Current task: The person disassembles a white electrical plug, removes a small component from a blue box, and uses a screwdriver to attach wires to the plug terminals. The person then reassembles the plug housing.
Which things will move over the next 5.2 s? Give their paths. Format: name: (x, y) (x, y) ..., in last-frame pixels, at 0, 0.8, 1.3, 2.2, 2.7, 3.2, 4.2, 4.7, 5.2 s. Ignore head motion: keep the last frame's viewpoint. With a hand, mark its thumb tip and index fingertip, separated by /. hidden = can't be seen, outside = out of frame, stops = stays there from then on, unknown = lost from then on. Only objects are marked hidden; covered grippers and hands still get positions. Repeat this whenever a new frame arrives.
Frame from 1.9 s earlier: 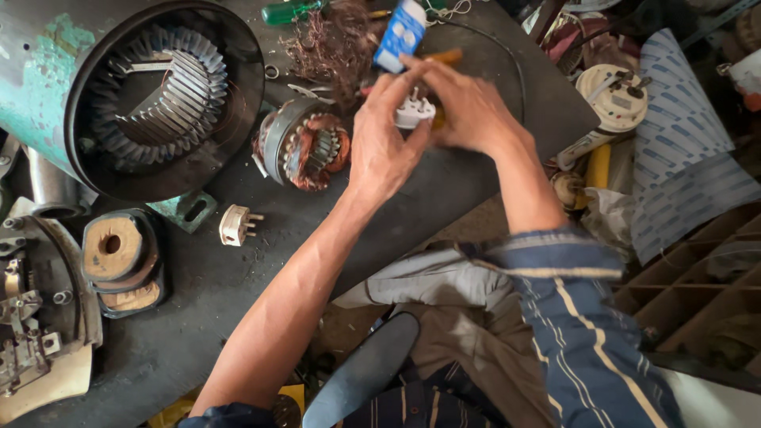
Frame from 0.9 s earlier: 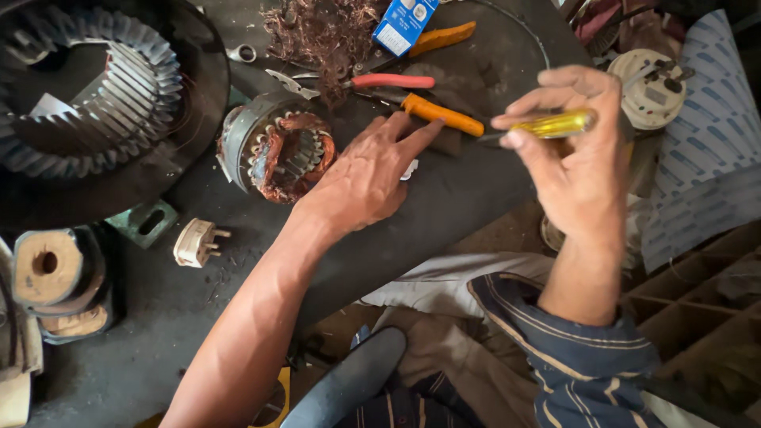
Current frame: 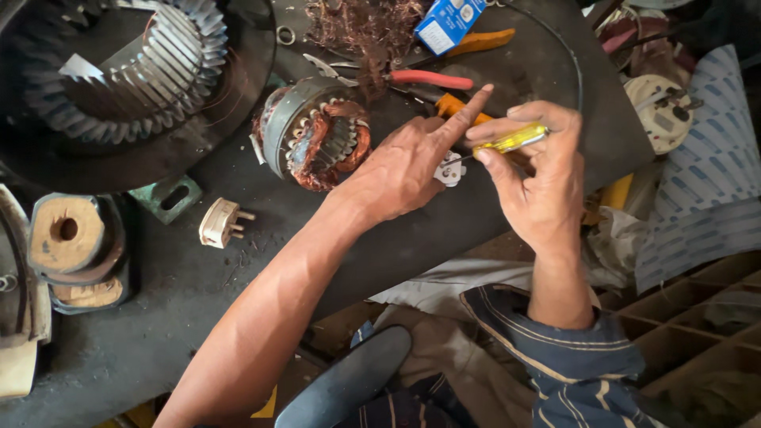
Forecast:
yellow-handled screwdriver: (509, 141) (477, 125) (482, 125) (476, 125) (471, 135) (480, 136) stops
left hand: (437, 184)/(482, 83) (439, 182)/(469, 85) (439, 181)/(469, 82) (437, 182)/(467, 89) (446, 186)/(464, 111) (445, 183)/(463, 105) (444, 183)/(473, 89) (446, 181)/(473, 94) (449, 185)/(467, 94)
right hand: (483, 146)/(521, 114) (452, 144)/(473, 118) (466, 145)/(477, 79) (457, 145)/(469, 77) (458, 157)/(460, 95) (467, 154)/(473, 95) (454, 156)/(464, 108) (453, 151)/(464, 95) (460, 155)/(464, 96)

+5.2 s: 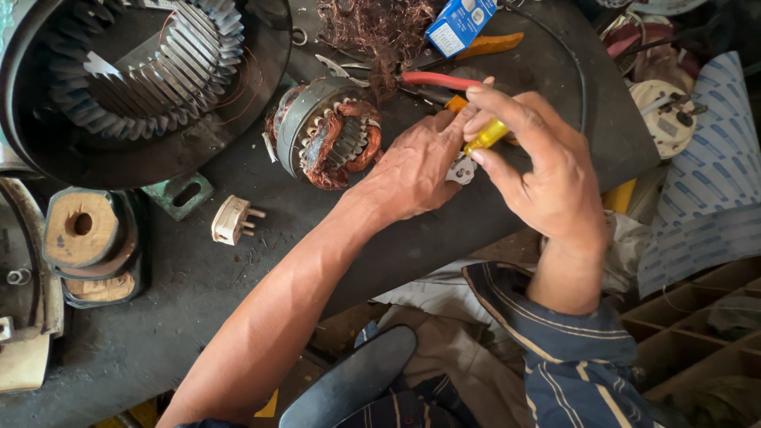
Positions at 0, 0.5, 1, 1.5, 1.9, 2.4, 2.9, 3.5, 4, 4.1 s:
white plug base with pins: (461, 170) (464, 166) (463, 168) (463, 171) (465, 168) (470, 167) (473, 165) (472, 163) (471, 158) (471, 156)
left hand: (456, 184)/(475, 94) (459, 185)/(480, 80) (460, 181)/(479, 81) (461, 178)/(481, 83) (466, 180)/(478, 83) (466, 180)/(479, 82) (467, 178)/(479, 76) (471, 177)/(480, 74) (468, 175)/(477, 63) (469, 176)/(476, 60)
right hand: (469, 153)/(475, 94) (484, 154)/(486, 99) (470, 158)/(483, 97) (463, 159)/(479, 101) (474, 145)/(494, 94) (470, 147)/(489, 76) (470, 147)/(488, 79) (477, 156)/(483, 104) (477, 149)/(493, 90) (481, 143)/(498, 89)

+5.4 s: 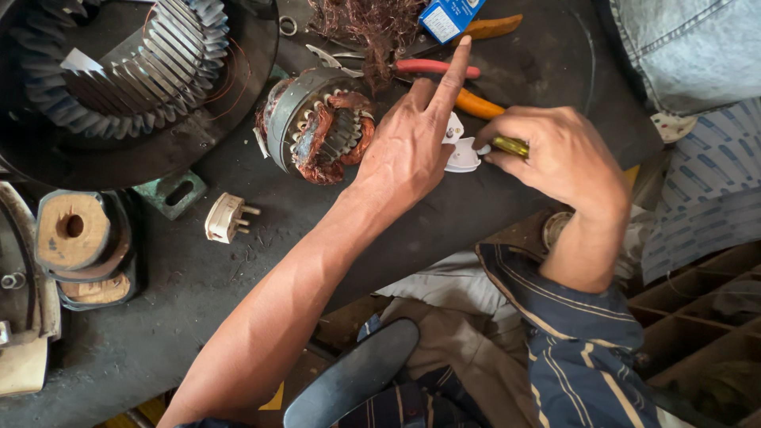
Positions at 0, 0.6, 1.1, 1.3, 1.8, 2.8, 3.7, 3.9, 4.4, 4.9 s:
yellow-handled screwdriver: (509, 146) (557, 135) (640, 191) (552, 187) (533, 171) (593, 169) (588, 228) (583, 240) (622, 296) (614, 288)
white plug base with pins: (452, 128) hidden hidden hidden hidden (428, 134) stops
black power cable: (591, 57) (591, 57) (591, 57) (591, 57) (591, 57) (591, 57) (656, 193) (655, 202) (651, 198) (640, 193)
small white cord sleeve: (483, 150) (529, 133) (601, 175) (530, 178) (505, 161) hidden hidden hidden hidden hidden
small beige cord sleeve: hidden hidden (572, 164) hidden hidden hidden (570, 227) (569, 238) (600, 286) (596, 279)
left hand: (438, 144)/(459, 40) (430, 144)/(455, 67) (447, 145)/(454, 82) (448, 146)/(451, 89) (451, 144)/(452, 86) (486, 195)/(526, 161) (530, 204)/(540, 194) (528, 207)/(538, 196) (533, 213)/(548, 200) (535, 237)/(558, 227)
right hand: (491, 160)/(484, 140) (527, 144)/(535, 123) (591, 184)/(611, 170) (527, 185)/(532, 170) (507, 168)/(513, 150) (557, 167)/(580, 153) (552, 222)/(584, 212) (551, 235)/(582, 223) (590, 282)/(602, 271) (582, 274)/(595, 267)

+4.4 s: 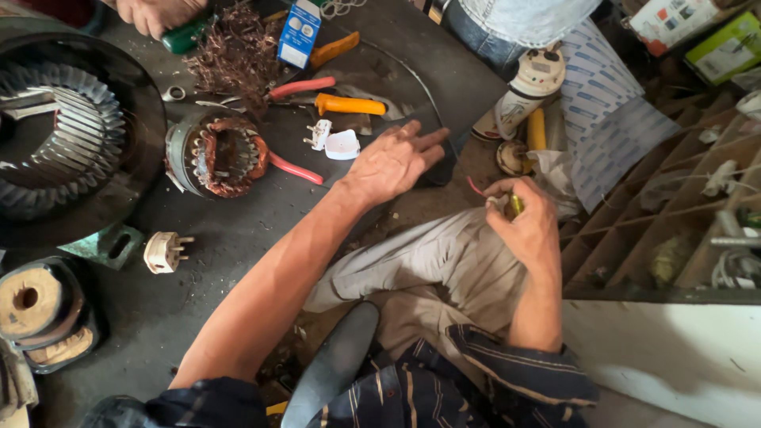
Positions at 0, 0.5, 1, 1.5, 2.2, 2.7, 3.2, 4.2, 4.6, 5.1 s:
yellow-handled screwdriver: (515, 204) (504, 199) (507, 113) (439, 69) (449, 109) (447, 94) (423, 106) (403, 116) (406, 116) (415, 103)
black power cable: (433, 105) (431, 108) (424, 93) (409, 50) (413, 58) (414, 56) (414, 55) stops
small white cord sleeve: hidden hidden hidden hidden hidden hidden (348, 112) (364, 120) (363, 114) (362, 106)
small beige cord sleeve: (491, 201) (481, 195) (470, 106) (386, 75) stops
left hand: (425, 167)/(436, 154) (437, 186)/(453, 173) (424, 161)/(439, 153) (409, 145)/(426, 137) (404, 123)/(416, 108) (381, 101)/(381, 78) (340, 80)/(348, 58) (363, 113)/(352, 51) (368, 117)/(359, 57) (359, 103)/(356, 65)
right hand: (490, 204)/(494, 192) (479, 199)/(485, 189) (477, 113)/(483, 102) (414, 78)/(410, 56) (415, 112)/(410, 100) (408, 88)/(424, 80) (390, 95)/(396, 86) (377, 111)/(366, 91) (372, 120)/(372, 104) (378, 99)/(397, 81)

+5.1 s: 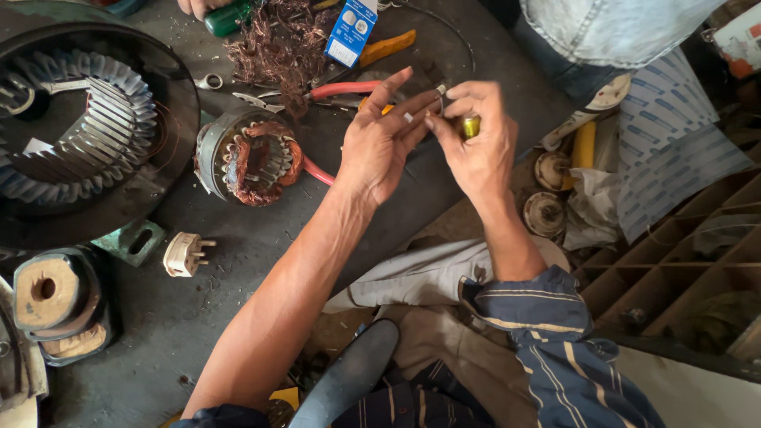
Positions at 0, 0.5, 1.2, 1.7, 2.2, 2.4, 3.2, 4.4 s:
yellow-handled screwdriver: (470, 126) (472, 125) (471, 134) (473, 137) (474, 136) (473, 136) hidden (470, 141)
small white cord sleeve: (408, 118) (412, 115) (419, 121) (422, 123) (425, 124) (426, 125) hidden hidden
left hand: (406, 115)/(408, 71) (407, 116)/(409, 65) (419, 124)/(412, 66) (419, 133)/(416, 67) (426, 130)/(421, 62) (428, 134)/(424, 62) (419, 148)/(439, 74) (424, 131)/(425, 89)
right hand: (429, 116)/(454, 99) (433, 114)/(438, 104) (439, 117)/(437, 106) (441, 120)/(440, 106) (445, 120)/(440, 111) (443, 123)/(439, 114) (430, 148)/(435, 130) (426, 138)/(439, 122)

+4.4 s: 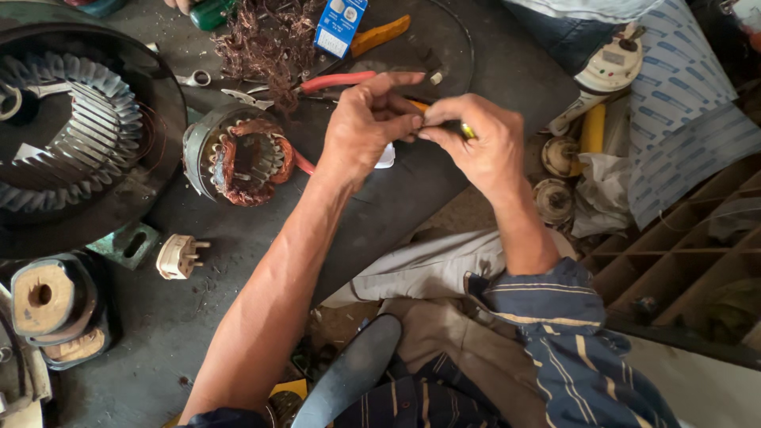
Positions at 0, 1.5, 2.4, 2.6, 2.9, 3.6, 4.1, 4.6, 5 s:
yellow-handled screwdriver: (467, 131) (485, 122) (486, 128) (482, 130) (483, 131) (484, 123) (493, 123) (491, 124) (486, 128)
left hand: (420, 122)/(420, 77) (418, 112)/(420, 68) (427, 114)/(427, 68) (426, 114)/(425, 69) (428, 114)/(426, 68) (427, 118)/(423, 71) (427, 120)/(424, 73) (430, 119)/(429, 69) (429, 114)/(430, 58)
right hand: (422, 128)/(434, 111) (435, 119)/(444, 110) (444, 109)/(464, 109) (444, 110)/(453, 106) (426, 118)/(442, 99) (435, 117)/(444, 107) (444, 117)/(451, 102) (448, 113)/(466, 101) (438, 116)/(453, 104)

